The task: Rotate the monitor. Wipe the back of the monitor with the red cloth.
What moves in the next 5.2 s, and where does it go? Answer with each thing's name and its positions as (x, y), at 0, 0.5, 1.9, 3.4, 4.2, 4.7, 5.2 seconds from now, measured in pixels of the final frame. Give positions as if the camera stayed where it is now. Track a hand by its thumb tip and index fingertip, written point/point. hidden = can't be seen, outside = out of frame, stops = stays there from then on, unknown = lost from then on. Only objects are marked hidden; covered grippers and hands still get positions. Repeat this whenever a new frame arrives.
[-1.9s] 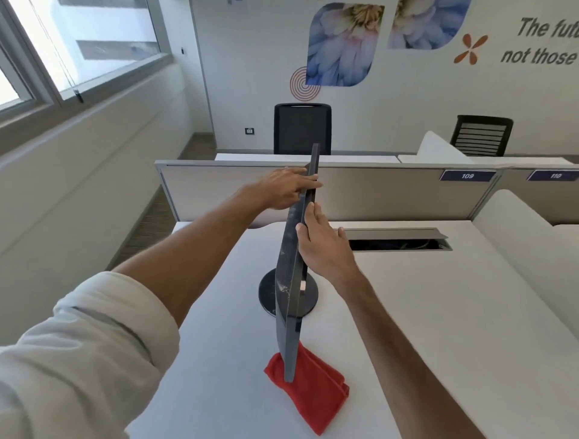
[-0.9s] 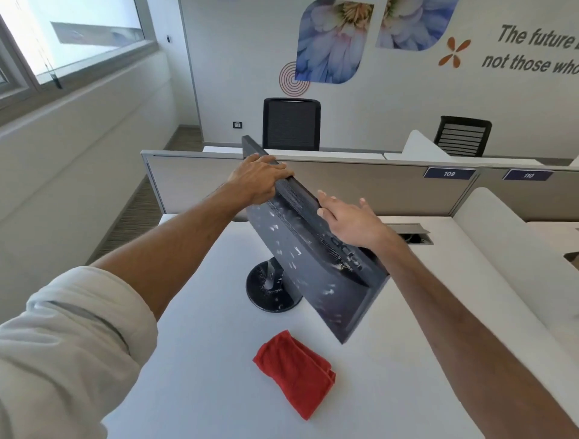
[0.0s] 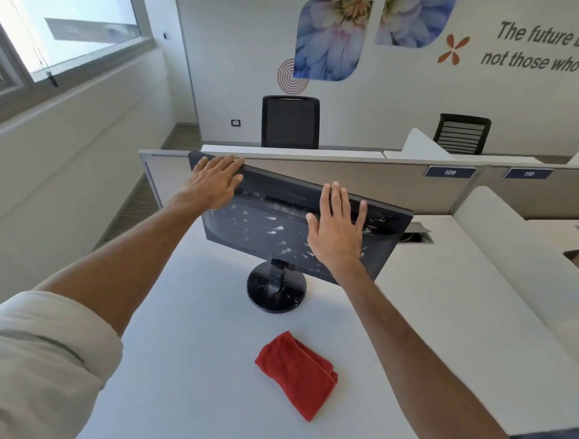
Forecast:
black computer monitor: (294, 224) (287, 223) (279, 226) (274, 223) stops
red cloth: (299, 374) (299, 374) (299, 374) (173, 217) (211, 195) (275, 188) (237, 186)
left hand: (240, 174)/(240, 156) (231, 189)/(228, 165) (230, 213)/(217, 183) (135, 205)/(151, 191) (160, 191)/(179, 187) (165, 191)/(180, 186) (181, 188)/(194, 183)
right hand: (313, 214)/(332, 188) (314, 204)/(329, 179) (278, 276)/(277, 246) (189, 225)/(168, 215) (232, 207)/(199, 195) (286, 195)/(264, 185) (235, 202)/(211, 198)

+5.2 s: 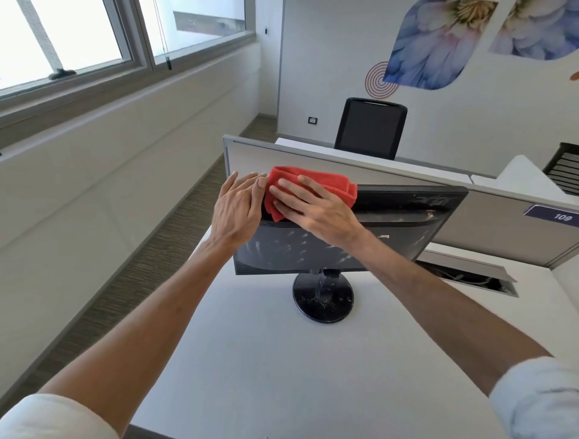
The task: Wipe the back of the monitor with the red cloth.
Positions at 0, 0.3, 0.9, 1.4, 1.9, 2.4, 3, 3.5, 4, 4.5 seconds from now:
red cloth: (309, 188) (347, 192) (343, 192) (408, 198) (375, 201) (428, 209) (440, 213) (367, 212) (403, 205) (311, 224)
left hand: (256, 179)/(267, 176) (255, 183)/(267, 180) (259, 183)/(270, 180) (257, 185)/(267, 179) (260, 187)/(269, 181) (261, 190)/(268, 181) (311, 196)/(313, 180) (303, 192)/(310, 178) (303, 195)/(309, 180) (295, 180)/(310, 179)
right hand: (302, 202)/(280, 194) (339, 201)/(316, 192) (338, 201)/(312, 189) (400, 204)/(376, 191) (370, 210)/(346, 196) (427, 226)/(408, 196) (449, 211)/(455, 189) (370, 208)/(371, 187) (412, 200)/(415, 189) (310, 218)/(303, 211)

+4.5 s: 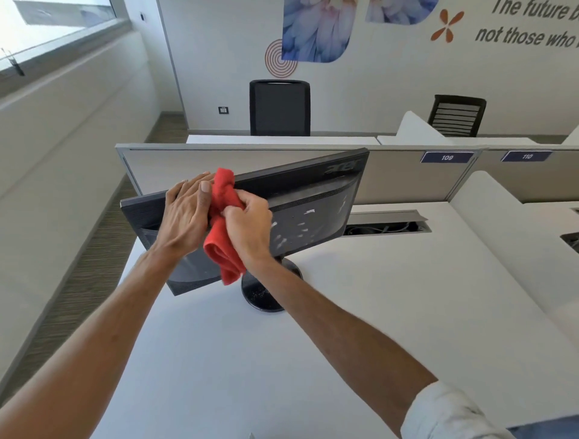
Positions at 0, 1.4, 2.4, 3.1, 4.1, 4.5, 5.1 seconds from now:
red cloth: (222, 226) (359, 194) (313, 205) (304, 193) (354, 195) (298, 171) (372, 169)
left hand: (201, 181)/(221, 175) (216, 190)/(222, 175) (224, 192)/(224, 176) (223, 195)/(221, 176) (226, 201)/(222, 177) (227, 203)/(223, 178) (234, 204)/(226, 177)
right hand: (230, 217)/(220, 211) (330, 194)/(328, 188) (300, 212)/(291, 200) (305, 201)/(297, 184) (352, 195)/(346, 180) (304, 188)/(287, 163) (371, 179)/(367, 151)

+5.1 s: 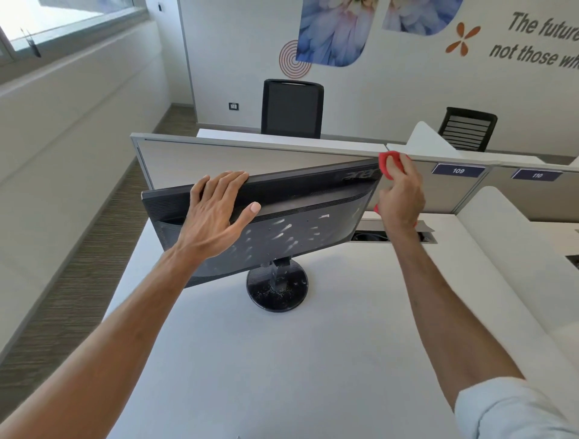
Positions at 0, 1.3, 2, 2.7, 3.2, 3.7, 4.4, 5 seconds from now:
red cloth: (390, 177) (348, 199) (332, 204) (235, 244) (263, 215) (173, 248) (188, 236) (201, 232)
left hand: (253, 202)/(245, 175) (250, 201)/(242, 174) (188, 193)/(193, 174) (161, 201)/(171, 181) (144, 201)/(162, 184) (143, 199)/(162, 184) (129, 201)/(152, 188) (135, 198)/(153, 188)
right hand: (388, 187)/(386, 158) (337, 210)/(336, 195) (318, 212)/(323, 193) (248, 239)/(221, 231) (253, 222)/(249, 211) (183, 251)/(163, 241) (174, 247)/(160, 229) (185, 251)/(155, 227)

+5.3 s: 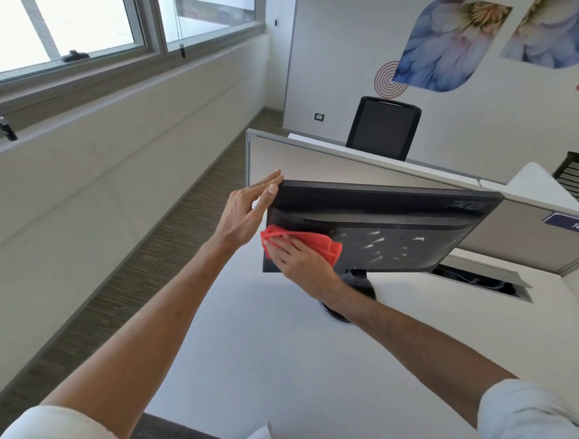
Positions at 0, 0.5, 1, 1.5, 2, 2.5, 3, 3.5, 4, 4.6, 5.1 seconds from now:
red cloth: (303, 245) (306, 221) (305, 262) (319, 205) (277, 242) (308, 219) (319, 282) (299, 242) (299, 266) (326, 298) (300, 265)
left hand: (274, 185)/(283, 179) (274, 187)/(282, 179) (272, 189)/(279, 179) (269, 187)/(280, 182) (268, 187)/(281, 181) (267, 185)/(282, 182) (266, 185)/(281, 181) (268, 185)/(278, 177) (272, 187)/(281, 180) (278, 188)/(284, 178) (312, 187)/(318, 177)
right hand: (289, 257)/(268, 239) (291, 235)/(270, 216) (295, 275)/(274, 259) (326, 211)/(313, 191) (273, 247)/(259, 235) (320, 229)/(309, 208) (317, 299)/(291, 281) (282, 258)/(266, 238) (293, 277)/(271, 270) (313, 314)/(293, 295) (306, 274)/(309, 251)

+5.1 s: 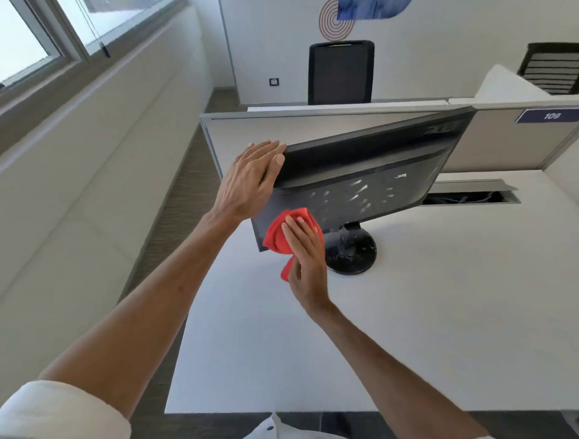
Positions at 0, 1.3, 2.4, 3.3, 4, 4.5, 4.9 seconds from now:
red cloth: (289, 235) (309, 190) (295, 253) (286, 224) (344, 211) (342, 182) (351, 219)
left hand: (276, 154)/(281, 143) (284, 172)/(280, 150) (282, 175)/(279, 146) (267, 173)/(278, 146) (269, 171)/(279, 145) (315, 152)/(314, 133) (318, 165)/(313, 136)
right hand: (298, 243)/(294, 220) (282, 192)/(322, 185) (300, 254)/(330, 239) (270, 235)/(283, 206) (335, 228)/(365, 205) (330, 196)/(359, 170) (341, 232)/(371, 214)

